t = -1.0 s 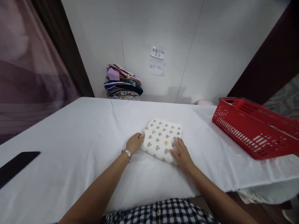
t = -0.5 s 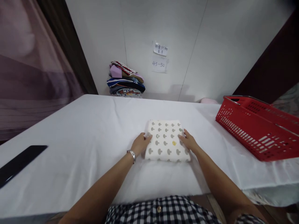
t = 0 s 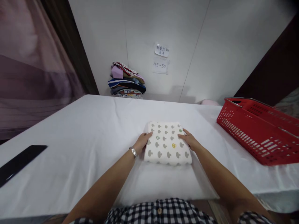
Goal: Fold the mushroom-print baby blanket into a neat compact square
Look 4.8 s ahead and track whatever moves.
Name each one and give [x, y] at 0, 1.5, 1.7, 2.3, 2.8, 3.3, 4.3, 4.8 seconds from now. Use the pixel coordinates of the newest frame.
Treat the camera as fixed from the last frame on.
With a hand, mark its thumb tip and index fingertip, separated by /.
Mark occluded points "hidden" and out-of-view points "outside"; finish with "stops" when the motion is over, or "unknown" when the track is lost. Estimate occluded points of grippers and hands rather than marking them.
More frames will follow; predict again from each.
white mushroom-print baby blanket: [167, 143] [168, 135] [168, 136] [170, 134] [168, 135] [168, 136] [171, 137] [171, 136]
left hand: [153, 132]/[149, 133] [157, 133]/[151, 131] [150, 134]/[140, 131] [157, 135]/[158, 129] [159, 134]/[159, 129] [167, 140]/[165, 132] [152, 136]/[150, 136] [161, 141]/[160, 134]
right hand: [178, 134]/[182, 129] [180, 148]/[173, 143] [182, 149]/[174, 143] [170, 151]/[166, 141] [178, 133]/[180, 128] [167, 127]/[169, 121] [184, 126]/[185, 123] [173, 145]/[172, 139]

